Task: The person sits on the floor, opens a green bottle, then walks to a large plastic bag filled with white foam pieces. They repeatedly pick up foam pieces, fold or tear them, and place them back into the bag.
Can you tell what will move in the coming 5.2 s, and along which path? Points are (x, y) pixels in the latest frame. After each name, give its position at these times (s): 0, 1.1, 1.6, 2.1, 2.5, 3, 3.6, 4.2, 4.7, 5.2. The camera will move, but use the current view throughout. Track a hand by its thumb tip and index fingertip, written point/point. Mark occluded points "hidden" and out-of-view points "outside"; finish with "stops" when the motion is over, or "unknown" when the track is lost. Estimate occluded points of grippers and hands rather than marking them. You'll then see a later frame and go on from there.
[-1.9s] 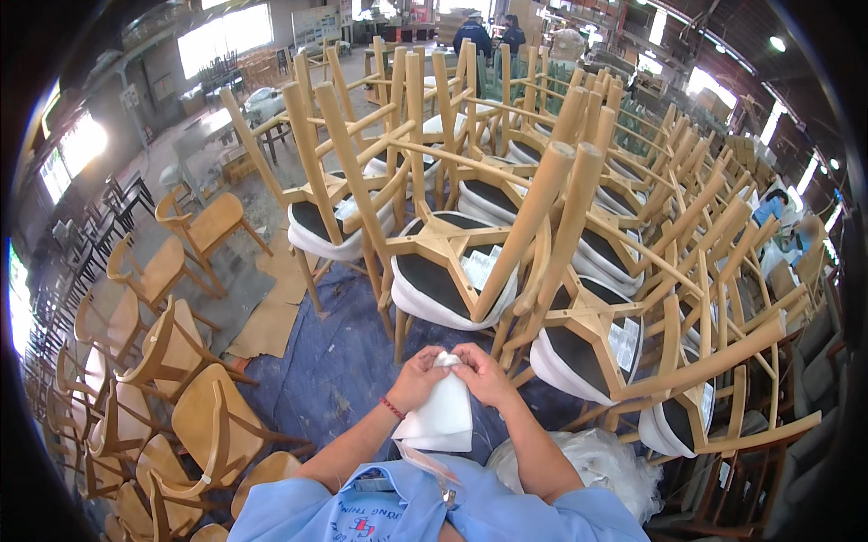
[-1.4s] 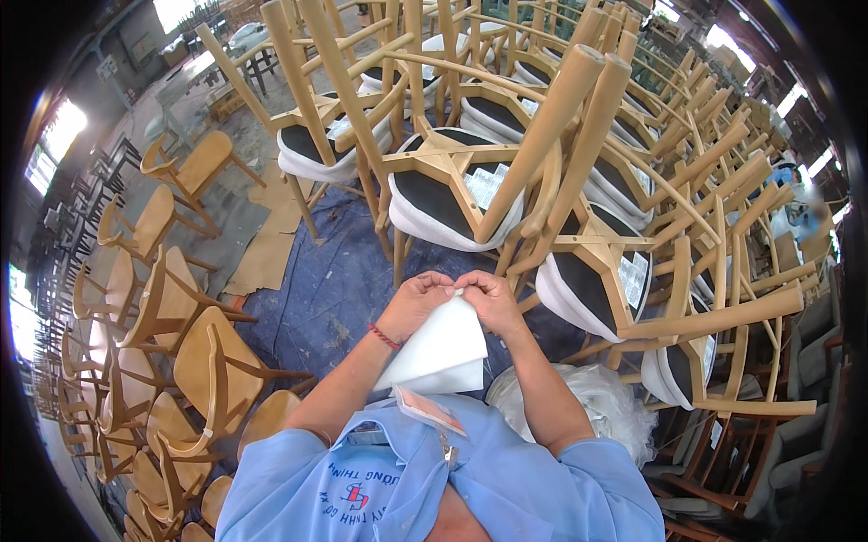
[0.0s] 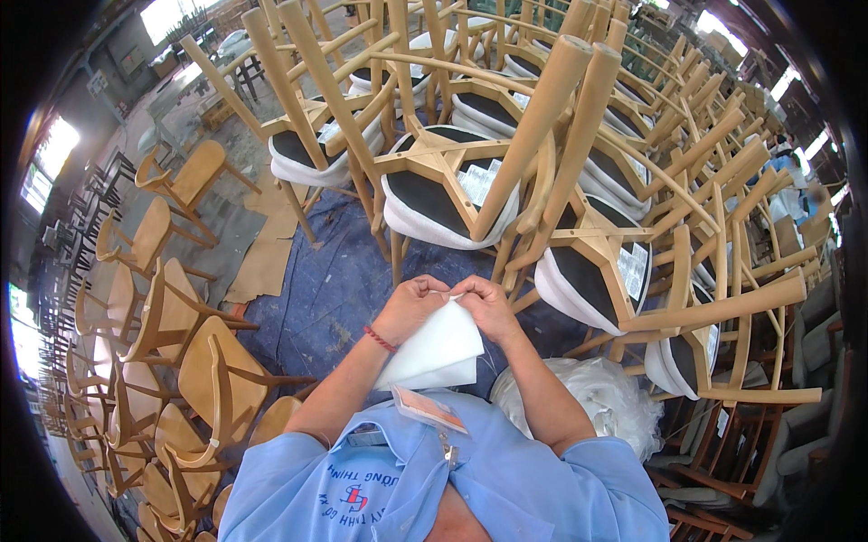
left hand: (447, 296)/(448, 294) (446, 306)/(447, 301) (445, 306)/(445, 307) (443, 315)/(445, 312) (445, 314)/(449, 310) (446, 311)/(448, 309) (446, 324)/(444, 317) (449, 323)/(447, 318) (446, 326)/(446, 325) (446, 330)/(445, 326)
right hand: (457, 298)/(450, 294) (451, 304)/(451, 297) (454, 308)/(448, 304) (453, 311)/(449, 303) (454, 315)/(451, 303) (455, 313)/(450, 310) (453, 319)/(451, 312) (455, 322)/(454, 316) (458, 330)/(451, 328) (459, 331)/(453, 323)

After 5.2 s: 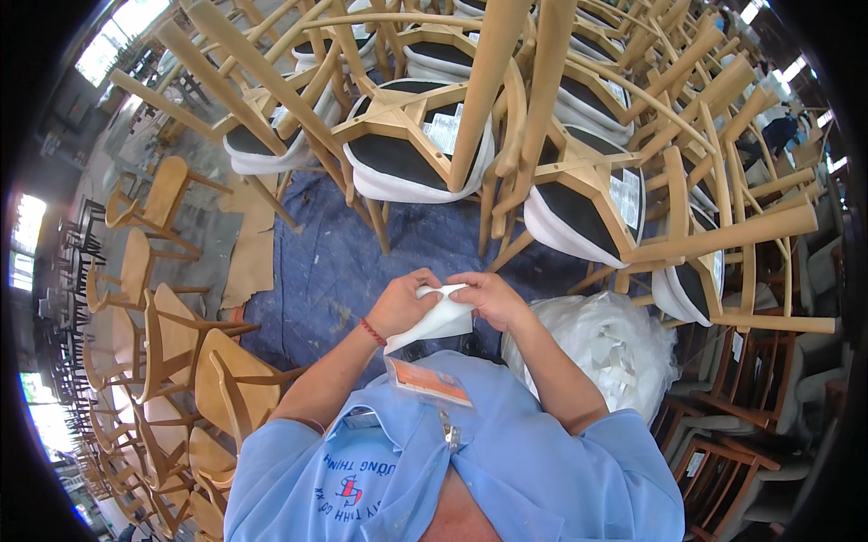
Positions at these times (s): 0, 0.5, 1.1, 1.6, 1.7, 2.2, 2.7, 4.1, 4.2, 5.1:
white folded foam sheet: (437, 317) (437, 326) (439, 323) (443, 321) (443, 320) (438, 321) (446, 305) (491, 325) (509, 328) (591, 319)
left hand: (438, 296)/(436, 292) (448, 310)/(450, 311) (451, 308)/(451, 304) (457, 306)/(454, 302) (456, 306)/(457, 302) (455, 310)/(458, 304) (453, 308)/(452, 296) (502, 313)/(509, 325) (524, 313)/(528, 326) (588, 329)/(590, 322)
right hand: (453, 295)/(445, 286) (454, 308)/(446, 296) (458, 303)/(450, 292) (460, 303)/(458, 297) (461, 302)/(458, 295) (463, 307)/(457, 300) (461, 306)/(457, 297) (521, 315)/(522, 293) (540, 316)/(541, 297) (594, 323)/(594, 311)

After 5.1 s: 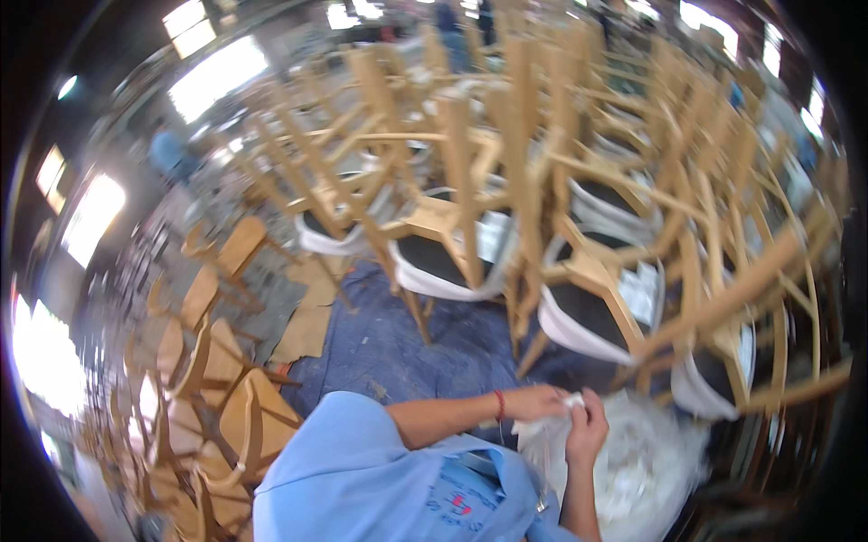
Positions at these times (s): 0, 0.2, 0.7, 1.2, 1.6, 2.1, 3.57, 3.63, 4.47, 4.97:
white folded foam sheet: (574, 402) (555, 387) (509, 374) (530, 385) (544, 377) (545, 382) (530, 382) (531, 379) (544, 426) (562, 493)
left hand: (568, 411)/(575, 407) (551, 394)/(563, 383) (520, 350)/(534, 352) (546, 365)/(555, 362) (554, 364)/(557, 353) (553, 368)/(552, 351) (527, 346)/(534, 347) (527, 344)/(534, 345) (566, 410)/(569, 409) (580, 500)/(584, 497)
right hand: (576, 407)/(579, 396) (561, 392)/(561, 387) (529, 360)/(540, 343) (559, 375)/(563, 364) (568, 378)/(579, 371) (558, 378)/(555, 380) (548, 388)/(547, 390) (549, 386)/(549, 388) (556, 435)/(557, 431) (565, 488)/(567, 491)

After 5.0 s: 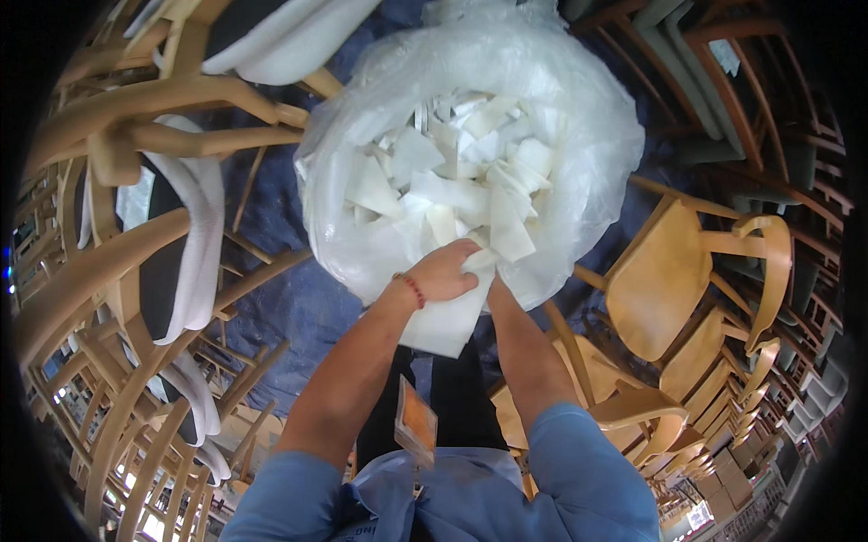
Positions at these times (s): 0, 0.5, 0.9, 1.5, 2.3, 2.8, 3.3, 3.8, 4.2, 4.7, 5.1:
white folded foam sheet: (448, 312) (352, 376) (328, 364) (343, 369) (364, 359) (374, 315) (311, 224) (283, 251) (272, 255) (290, 261) (315, 328)
large clear plastic bag of foam pieces: (468, 160) (462, 192) (463, 196) (462, 199) (481, 186) (490, 172) (472, 172) (472, 172) (472, 172) (472, 182) (473, 167)
cream rectangular foam strip: hidden hidden hidden (466, 283) (486, 253) (486, 253) hidden hidden hidden hidden hidden
left hand: (471, 283)/(474, 256) (383, 350)/(381, 349) (388, 360)/(386, 357) (378, 353)/(379, 349) (387, 337)/(388, 330) (379, 286)/(381, 270) (296, 185)/(300, 187) (241, 225)/(257, 207) (230, 229)/(241, 212) (261, 232)/(270, 224) (305, 287)/(306, 282)
right hand: (458, 254)/(469, 236) (484, 333)/(491, 327) (466, 283)/(467, 287) (464, 286)/(463, 279) (623, 223)/(663, 227) (572, 151)/(596, 145) (394, 191)/(398, 160) (449, 189)/(443, 177) (428, 229)/(421, 211) (464, 263)/(462, 253) (456, 227)/(450, 212)

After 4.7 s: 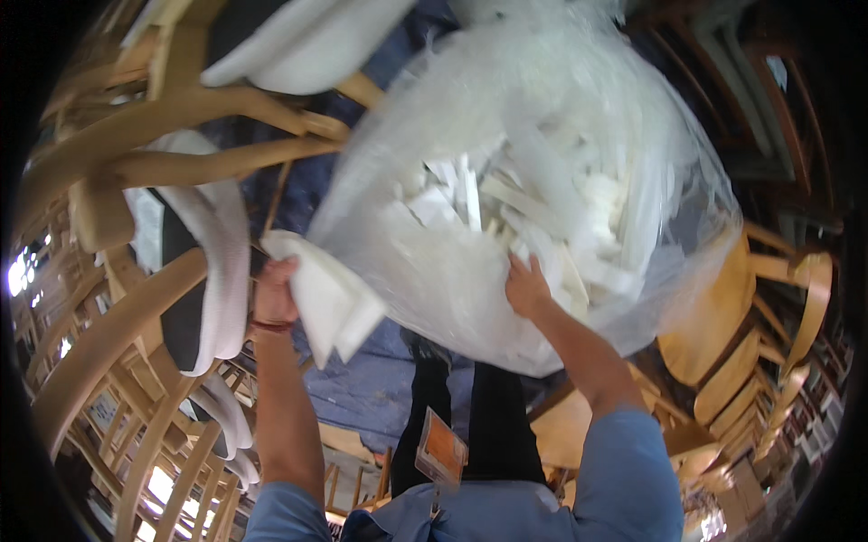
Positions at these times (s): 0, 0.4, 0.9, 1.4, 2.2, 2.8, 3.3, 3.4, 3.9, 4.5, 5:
white folded foam sheet: (325, 295) (356, 370) (331, 468) (316, 522) (291, 533) (271, 531) (224, 515) (213, 508) (168, 468) (131, 429) (128, 406)
small white foam scrap: hidden hidden hidden hidden hidden hidden hidden hidden hidden (123, 418) (110, 394)
left hand: (292, 263)/(301, 253) (345, 330)/(346, 320) (305, 458)/(300, 439) (293, 529)/(290, 519) (286, 536)/(287, 530) (264, 531)/(262, 525) (218, 512)/(215, 506) (208, 505)/(206, 498) (162, 465)/(161, 459) (125, 422)/(127, 420) (120, 398)/(122, 397)
right hand: (512, 288)/(509, 275) (510, 255)/(503, 239) (419, 332)/(417, 311) (293, 521)/(291, 515) (282, 537)/(283, 534) (260, 528)/(262, 526) (212, 511)/(214, 510) (201, 506)/(203, 505) (157, 462)/(159, 461) (123, 420)/(124, 418) (110, 395)/(110, 392)

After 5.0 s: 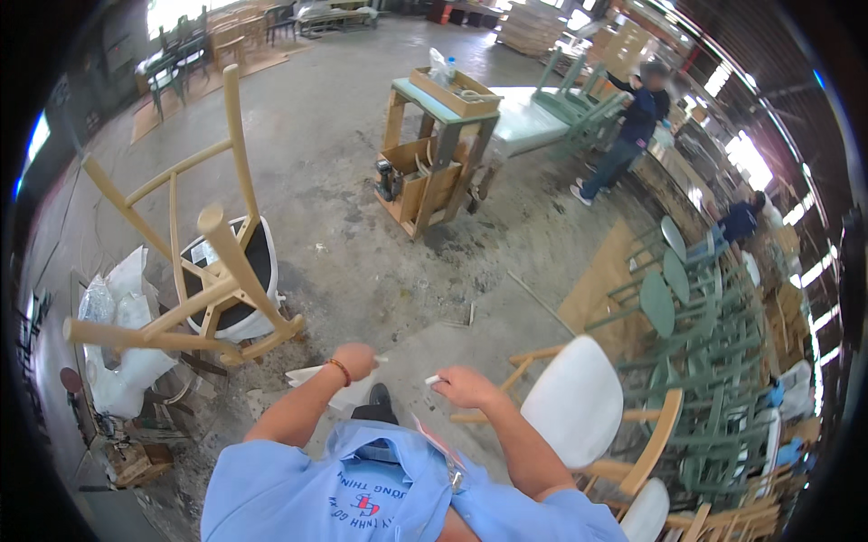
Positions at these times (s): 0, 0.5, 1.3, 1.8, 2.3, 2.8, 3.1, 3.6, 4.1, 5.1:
white folded foam sheet: (339, 386) (344, 232) (303, 160) (314, 188) (353, 140) (347, 156) (373, 230) (378, 413) (302, 522) outside
cream triangular foam piece: hidden hidden (422, 156) (431, 157) (367, 125) (330, 129) (354, 209) (332, 371) (213, 456) outside
small white foam scrap: (433, 379) (426, 251) (421, 175) hidden hidden hidden hidden hidden hidden hidden
left hand: (379, 364)/(373, 359) (345, 205)/(336, 210) (294, 149)/(293, 156) (303, 181)/(301, 188) (351, 143)/(351, 137) (336, 139)/(334, 144) (339, 226)/(334, 223) (353, 434)/(346, 436) (263, 525)/(258, 531) outside
right hand: (434, 388)/(437, 387) (430, 254)/(429, 254) (419, 175)/(425, 179) (436, 160)/(443, 162) (385, 134)/(380, 134) (348, 140)/(336, 144) (334, 203)/(318, 227) (304, 403)/(294, 409) (206, 472)/(202, 474) outside

